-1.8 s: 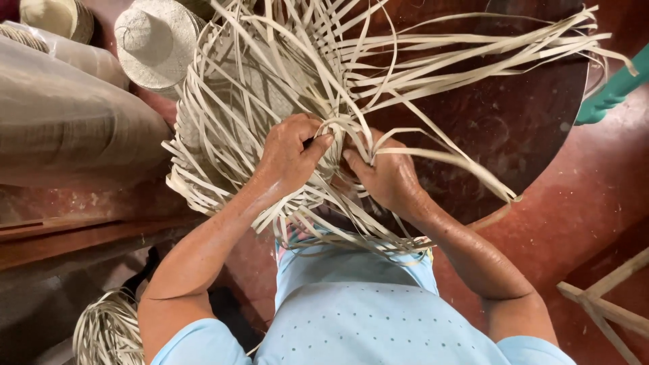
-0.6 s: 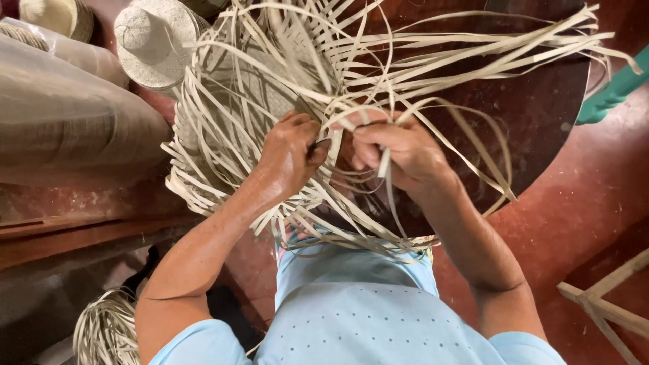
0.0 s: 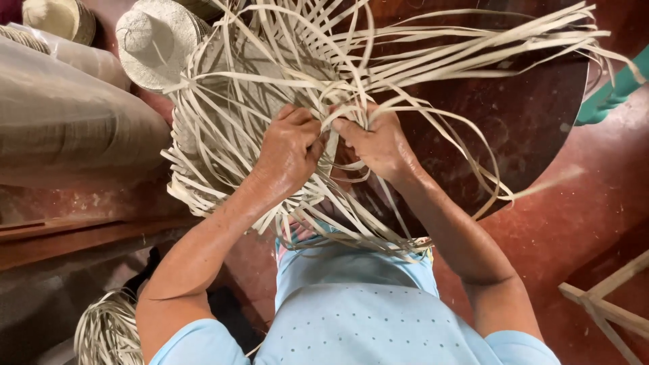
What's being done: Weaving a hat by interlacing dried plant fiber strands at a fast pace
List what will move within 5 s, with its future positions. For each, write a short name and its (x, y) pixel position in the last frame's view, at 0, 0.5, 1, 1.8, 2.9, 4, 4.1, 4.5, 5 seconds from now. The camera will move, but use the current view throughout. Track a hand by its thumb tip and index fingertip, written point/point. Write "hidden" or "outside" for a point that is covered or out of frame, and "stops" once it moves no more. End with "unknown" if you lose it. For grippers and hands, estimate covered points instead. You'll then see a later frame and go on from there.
partly woven straw hat with loose strands: (267, 108) (266, 108) (270, 108) (262, 106) (270, 104) (300, 88) (316, 87) (310, 87) (293, 87)
left hand: (330, 133)/(315, 148) (333, 135)/(312, 150) (343, 134)/(333, 142) (334, 133)/(327, 134) unknown
right hand: (329, 122)/(327, 116) (343, 161)/(340, 152) (347, 213)/(346, 212) (473, 137)/(457, 128) (360, 202)/(348, 202) (358, 199)/(362, 204) (366, 203)/(373, 211) (387, 136)/(385, 116) (371, 125)/(375, 116)

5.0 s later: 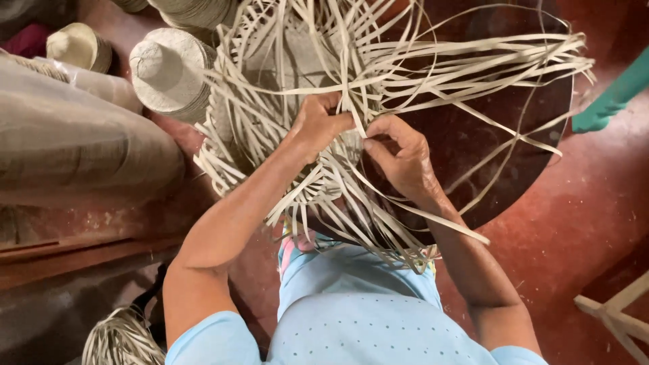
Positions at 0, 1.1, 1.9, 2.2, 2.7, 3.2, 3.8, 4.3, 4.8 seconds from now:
left hand: (359, 115)/(342, 115) (193, 230)/(194, 176) (348, 127)/(328, 134) (329, 134)/(327, 144) (326, 139)/(321, 145) (327, 133)/(333, 132) (330, 132)/(324, 149) (338, 137)/(340, 145) (335, 131)/(337, 139)
right hand: (364, 139)/(367, 131) (373, 134)/(371, 130) (336, 158)/(345, 169) (334, 161)/(339, 170) (353, 135)/(337, 116) (338, 124)/(325, 123) (336, 156)/(331, 149) (343, 161)/(343, 160) (349, 157)/(343, 157)

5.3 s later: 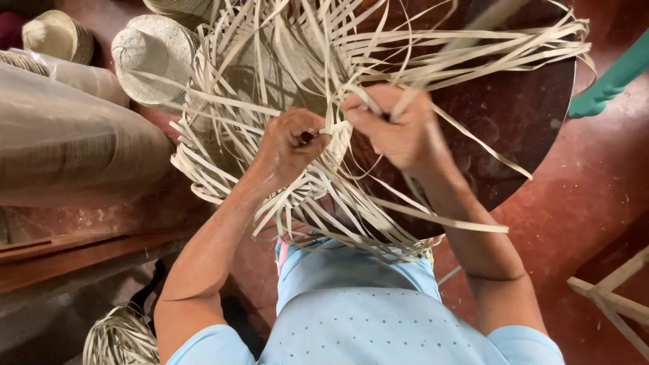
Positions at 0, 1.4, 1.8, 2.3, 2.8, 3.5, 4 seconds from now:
left hand: (328, 141)/(320, 140) (321, 129)/(319, 135) (325, 127)/(320, 136) (331, 139)/(314, 146) (328, 131)/(306, 148) (331, 131)/(314, 141) (337, 143)/(319, 145)
right hand: (349, 117)/(340, 99) (352, 166)/(339, 158) (346, 152)/(340, 150) (350, 131)/(340, 119) (347, 129)/(348, 124) (343, 150)/(339, 148) (356, 129)/(339, 115)

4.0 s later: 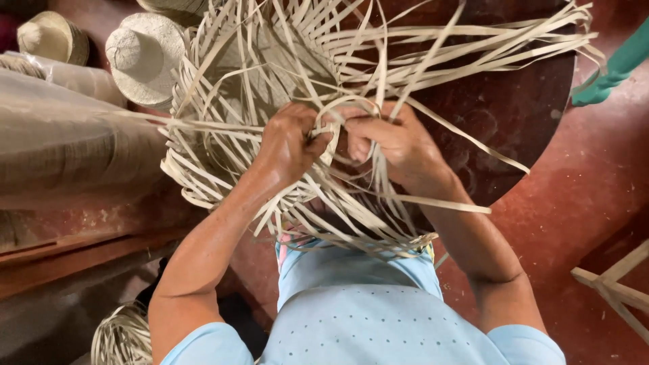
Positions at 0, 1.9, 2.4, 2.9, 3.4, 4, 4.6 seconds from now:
left hand: (331, 139)/(313, 142) (332, 126)/(318, 139) (326, 120)/(327, 121) outside (331, 118)/(304, 135) (330, 121)/(310, 104) (338, 142)/(336, 109)
right hand: (349, 126)/(331, 112) (388, 241)/(356, 212) (344, 199)/(348, 193) (337, 199)/(351, 201) (338, 185)/(337, 171) (329, 130)/(327, 111) (339, 125)/(338, 117)

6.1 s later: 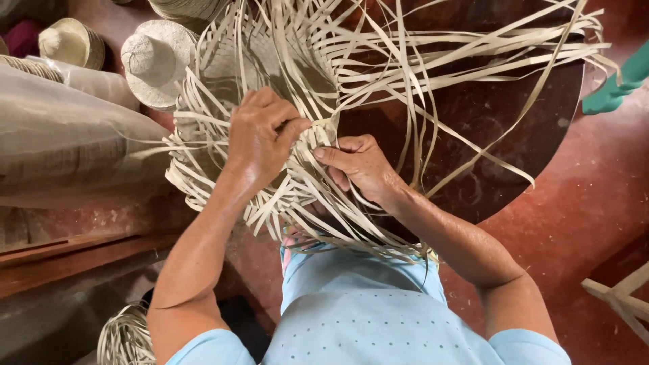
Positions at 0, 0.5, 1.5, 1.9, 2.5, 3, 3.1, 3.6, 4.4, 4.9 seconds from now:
partly woven straw hat with loose strands: (261, 112) (257, 113) (244, 120) (244, 122) (246, 123) stops
left hand: (308, 123)/(296, 136) (292, 140)/(291, 142) (298, 139)/(298, 136) (300, 136)/(304, 137) (308, 139)/(312, 145) (310, 139)/(312, 143) (314, 144)/(314, 148) (307, 138)/(300, 148) (307, 140)/(313, 138) (308, 140)/(298, 154)
right hand: (315, 152)/(327, 168) (313, 155)/(326, 171) (299, 121)/(296, 123) (309, 148)/(303, 151) (317, 167)/(315, 169) (329, 165)/(323, 159) (336, 148)/(324, 141) (327, 139)/(314, 131) (332, 149)/(322, 144) (323, 128)/(311, 128)

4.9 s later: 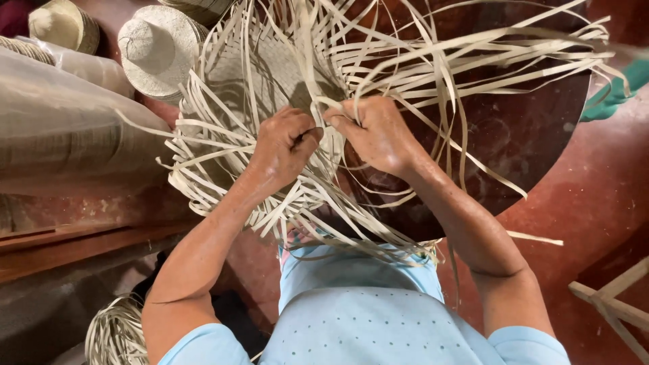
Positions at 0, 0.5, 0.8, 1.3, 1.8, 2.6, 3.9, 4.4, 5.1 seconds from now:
left hand: (318, 133)/(308, 146) (324, 134)/(321, 140) (320, 133)/(316, 146) (326, 133)/(313, 149) (326, 145)/(312, 152) (321, 135)/(302, 152) (331, 139)/(304, 153) (328, 133)/(310, 146) (328, 129)/(324, 151)
right hand: (335, 121)/(322, 120) (336, 176)/(340, 173) (346, 161)/(341, 163) (337, 166)/(336, 159) (356, 138)/(336, 118) (348, 159)/(348, 157) (351, 134)/(341, 117) (329, 106)/(334, 101) (369, 294)/(365, 269)

